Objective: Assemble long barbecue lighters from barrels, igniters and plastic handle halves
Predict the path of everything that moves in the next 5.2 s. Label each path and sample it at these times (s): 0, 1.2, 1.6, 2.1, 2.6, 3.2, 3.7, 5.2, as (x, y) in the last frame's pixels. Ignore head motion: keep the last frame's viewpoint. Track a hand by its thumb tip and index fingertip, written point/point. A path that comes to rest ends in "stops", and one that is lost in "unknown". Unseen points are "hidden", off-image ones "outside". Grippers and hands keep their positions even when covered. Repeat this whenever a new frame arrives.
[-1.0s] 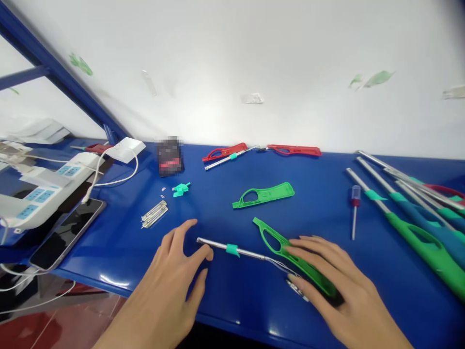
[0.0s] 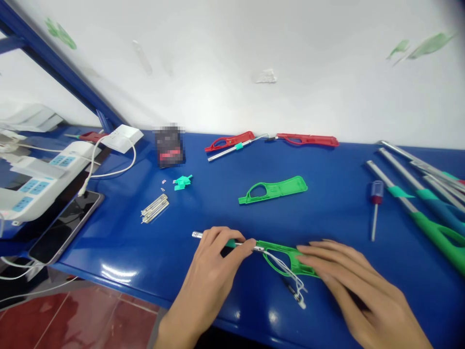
green plastic handle half: (296, 260) (303, 262) (306, 264) (307, 265) (305, 263) (311, 264) (310, 262) (305, 263)
left hand: (233, 249)/(256, 242) (229, 248)/(253, 237) (228, 248)/(254, 239) (227, 248)/(254, 239) (225, 250)/(253, 237) (262, 247)/(279, 245) (263, 249)/(279, 247) (184, 185)/(184, 183)
right hand: (324, 275)/(300, 261) (298, 299)/(297, 263) (295, 295)/(293, 269) (311, 288)/(299, 268) (310, 279)/(298, 259) (322, 269)/(307, 258) (327, 269)/(312, 265) (316, 273)/(311, 267)

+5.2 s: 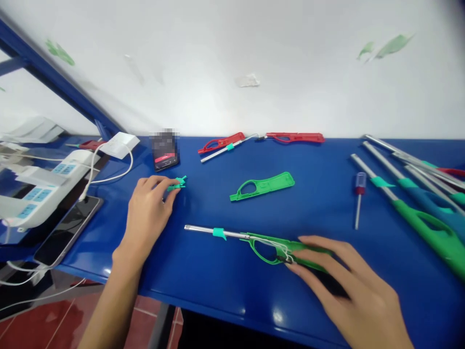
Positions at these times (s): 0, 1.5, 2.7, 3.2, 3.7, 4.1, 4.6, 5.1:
green plastic handle half: (291, 252) (295, 249) (296, 250) (299, 248) (301, 247) stops
teal plastic trigger: (175, 185) (258, 249) (264, 244) (270, 245) (276, 246) (277, 248) (281, 250) (282, 252)
left hand: (179, 186)/(178, 184) (253, 239)/(257, 242) (263, 242)/(258, 236) (268, 240)/(259, 244) (275, 240)/(270, 245) (277, 240)/(270, 247) (281, 241)/(272, 250) (283, 245)/(274, 254)
right hand: (300, 261)/(296, 255) (302, 255)/(297, 254) (302, 253)/(297, 252) (302, 252)/(298, 252) (305, 252)/(299, 254) (302, 253)/(297, 254) (303, 253)/(302, 257) (300, 252)/(305, 262)

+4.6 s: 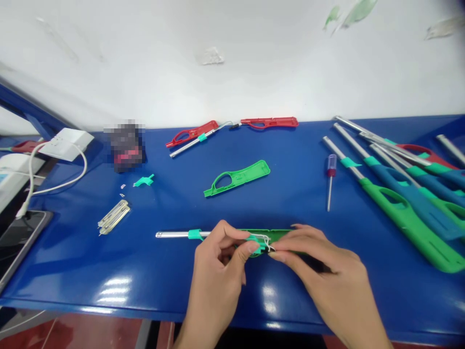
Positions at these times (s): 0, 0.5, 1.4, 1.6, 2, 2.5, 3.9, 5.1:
left hand: (255, 236)/(247, 246) (257, 239)/(249, 249) (257, 240)/(248, 249) (257, 239)/(248, 249) (257, 237)/(249, 246) (248, 235)/(253, 235) (248, 252)/(262, 232) (235, 260)/(267, 235)
right hand: (276, 246)/(276, 250) (274, 244)/(279, 253) (272, 247)/(282, 256) (272, 247)/(281, 256) (272, 246)/(280, 254) (275, 243)/(275, 244) (284, 250)/(282, 261) (281, 252)/(279, 270)

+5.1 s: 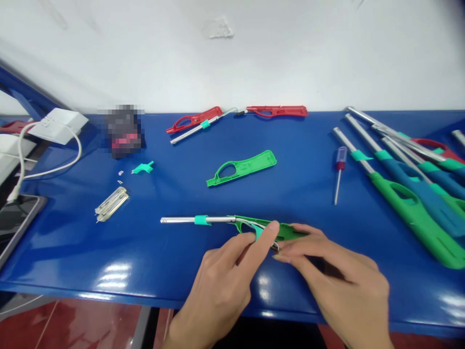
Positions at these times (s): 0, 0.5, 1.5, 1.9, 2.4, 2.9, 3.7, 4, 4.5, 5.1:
left hand: (238, 250)/(273, 227) (239, 250)/(275, 227) (246, 247)/(262, 220) (237, 240)/(246, 227) (234, 225)/(245, 223) (232, 226)/(244, 223) (234, 225)/(244, 221) (229, 224)/(245, 221) (230, 225)/(245, 221) (235, 226)/(247, 220)
right hand: (287, 245)/(285, 262) (286, 244)/(284, 260) (281, 244)/(282, 249) (285, 241)/(281, 246) (282, 242)/(278, 242) (264, 244)/(261, 229) (264, 237)/(260, 224) (264, 236)/(259, 226) (265, 237)/(259, 227) (269, 234)/(259, 224)

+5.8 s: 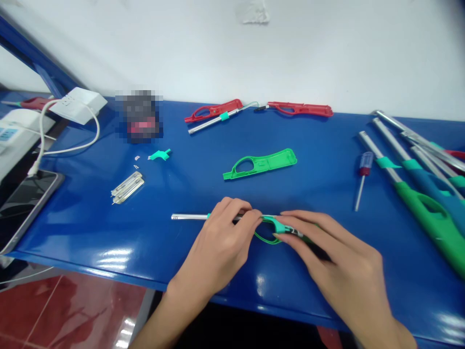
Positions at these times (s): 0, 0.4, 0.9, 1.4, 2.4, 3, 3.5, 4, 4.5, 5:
left hand: (252, 219)/(263, 218) (254, 218)/(263, 218) (256, 216)/(260, 219) (254, 217)/(262, 219) (255, 220)/(262, 220) (250, 219)/(260, 220) (244, 218)/(260, 219) (247, 220)/(261, 220) (245, 219)/(260, 219) (264, 222)/(264, 220)

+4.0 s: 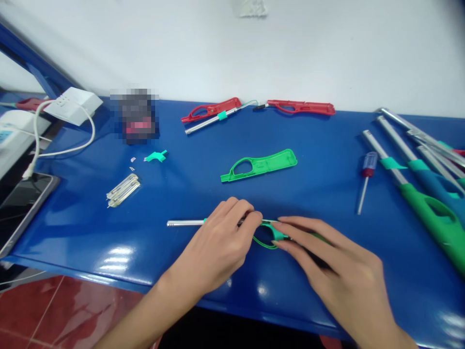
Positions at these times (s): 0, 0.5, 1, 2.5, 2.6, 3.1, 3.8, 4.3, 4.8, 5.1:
green plastic handle half: (291, 236) (291, 236) (291, 236) (301, 236) (301, 236) (301, 235) (301, 235) (297, 236) (296, 232) (296, 232)
left hand: (245, 223)/(260, 223) (243, 222)/(259, 223) (263, 227)/(262, 224) (276, 251)/(277, 234) (274, 249)/(276, 235) (274, 247)/(278, 235) (272, 246)/(277, 233) (272, 242)/(279, 234) (267, 241)/(277, 233) (267, 242)/(278, 235)
right hand: (285, 238)/(275, 227) (283, 240)/(273, 228) (286, 239)/(271, 229) (305, 246)/(298, 246) (305, 243)/(301, 245) (296, 238)/(300, 240) (296, 233)/(305, 235) (292, 234)/(305, 234) (295, 222)/(291, 227) (296, 223)/(295, 228)

